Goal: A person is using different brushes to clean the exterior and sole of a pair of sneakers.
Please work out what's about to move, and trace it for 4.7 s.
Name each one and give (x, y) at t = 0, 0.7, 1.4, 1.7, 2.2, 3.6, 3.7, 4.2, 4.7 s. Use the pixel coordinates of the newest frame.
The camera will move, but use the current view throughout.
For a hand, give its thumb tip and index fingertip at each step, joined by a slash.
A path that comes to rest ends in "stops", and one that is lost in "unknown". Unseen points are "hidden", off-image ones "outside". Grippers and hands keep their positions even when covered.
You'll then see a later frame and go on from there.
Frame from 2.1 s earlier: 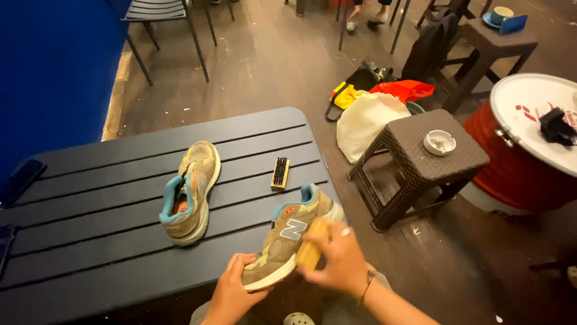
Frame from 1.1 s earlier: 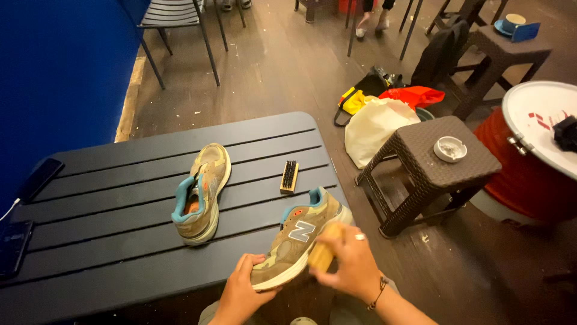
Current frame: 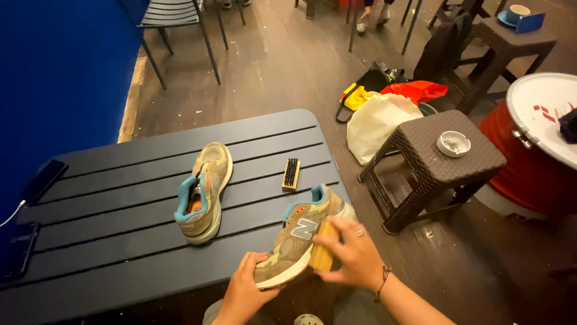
large wooden shoe brush: (325, 245) (336, 228) (325, 252) (308, 270) (303, 274) (348, 227) (354, 223) (330, 247) (330, 246)
right hand: (317, 261)/(319, 231) (325, 242)/(330, 215) (313, 270)/(317, 238) (292, 295)/(304, 259) (287, 300)/(298, 262) (327, 246)/(337, 222) (332, 237)/(348, 216) (317, 263)/(326, 234) (314, 264)/(326, 235)

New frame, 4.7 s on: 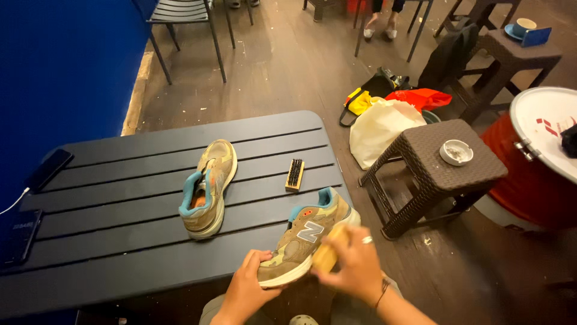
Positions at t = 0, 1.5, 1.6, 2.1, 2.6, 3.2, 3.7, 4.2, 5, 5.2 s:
large wooden shoe brush: (331, 248) (347, 228) (358, 220) (350, 228) (360, 214) (336, 243) (354, 225) (348, 232) (329, 243) (313, 263)
right hand: (315, 265)/(328, 237) (329, 247)/(339, 222) (337, 233)/(354, 212) (335, 240)/(348, 217) (345, 229)/(350, 205) (327, 259)/(335, 230) (338, 244)/(349, 220) (335, 247)/(346, 223) (315, 254)/(334, 232) (294, 287)/(310, 254)

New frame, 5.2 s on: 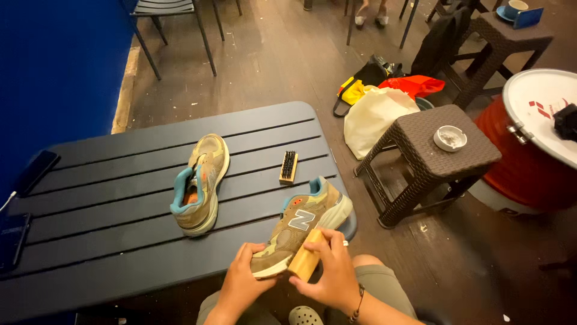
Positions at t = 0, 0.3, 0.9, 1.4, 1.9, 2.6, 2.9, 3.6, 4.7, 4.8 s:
large wooden shoe brush: (308, 255) (321, 243) (350, 210) (341, 221) (333, 226) (348, 213) (352, 209) (332, 224) (321, 240) (349, 211)
right hand: (291, 280)/(305, 246) (307, 268)/(318, 235) (329, 228)/(343, 208) (325, 236)/(340, 213) (318, 244)/(331, 217) (328, 230)/(347, 204) (336, 222)/(351, 198) (319, 247)/(325, 214) (312, 257)/(315, 228) (330, 230)/(337, 204)

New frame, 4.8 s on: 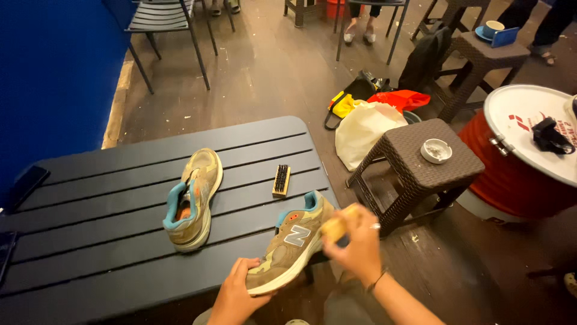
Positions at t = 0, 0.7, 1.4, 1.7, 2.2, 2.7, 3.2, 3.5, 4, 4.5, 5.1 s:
large wooden shoe brush: (340, 224) (318, 246) (320, 244) (313, 253) (337, 224) (333, 232) (340, 225) (300, 267) (308, 257) (319, 247) (329, 239)
right hand: (322, 243)/(329, 217) (304, 270)/(304, 238) (308, 264)/(310, 235) (305, 271)/(305, 240) (317, 242)/(326, 219) (311, 251)/(319, 227) (320, 243)/(329, 222) (287, 289)/(290, 256) (295, 281)/(298, 250) (304, 266)/(309, 239) (308, 257)/(318, 234)

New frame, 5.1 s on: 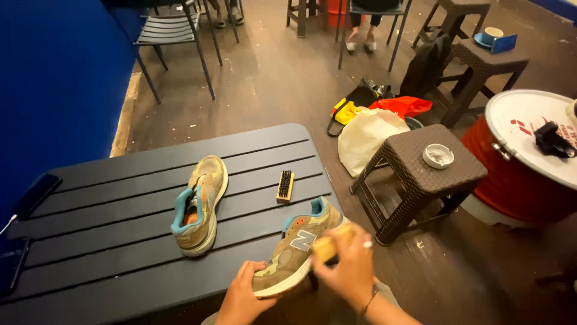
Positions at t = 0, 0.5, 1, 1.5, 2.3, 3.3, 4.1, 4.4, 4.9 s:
large wooden shoe brush: (333, 244) (320, 257) (308, 275) (314, 274) (317, 270) (317, 258) (345, 234) (309, 274) (315, 264)
left hand: (277, 298)/(266, 271) (277, 299)/(268, 271) (278, 299)/(269, 271) (277, 283)/(271, 271) (272, 280)/(273, 276) (282, 296)/(268, 272) stops
right hand: (312, 262)/(322, 239) (305, 274)/(312, 248) (295, 297)/(299, 264) (315, 268)/(315, 263) (312, 254)/(329, 248) (301, 275)/(312, 245) (326, 252)/(336, 231) (298, 295)/(299, 262) (302, 287)/(305, 257)

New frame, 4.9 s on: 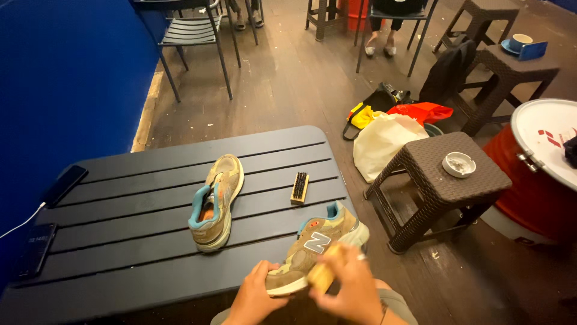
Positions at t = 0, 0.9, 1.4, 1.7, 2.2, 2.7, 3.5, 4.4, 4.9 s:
large wooden shoe brush: (328, 267) (327, 266) (341, 253) (325, 276) (331, 264) (318, 277) (366, 230) (348, 244) (364, 230)
right hand: (315, 289)/(319, 259) (315, 289)/(319, 259) (324, 274)/(330, 246) (314, 295)/(318, 263) (317, 290)/(322, 258) (302, 300)/(308, 268) (346, 244)/(358, 223) (338, 264)/(337, 238) (347, 246)/(354, 225)

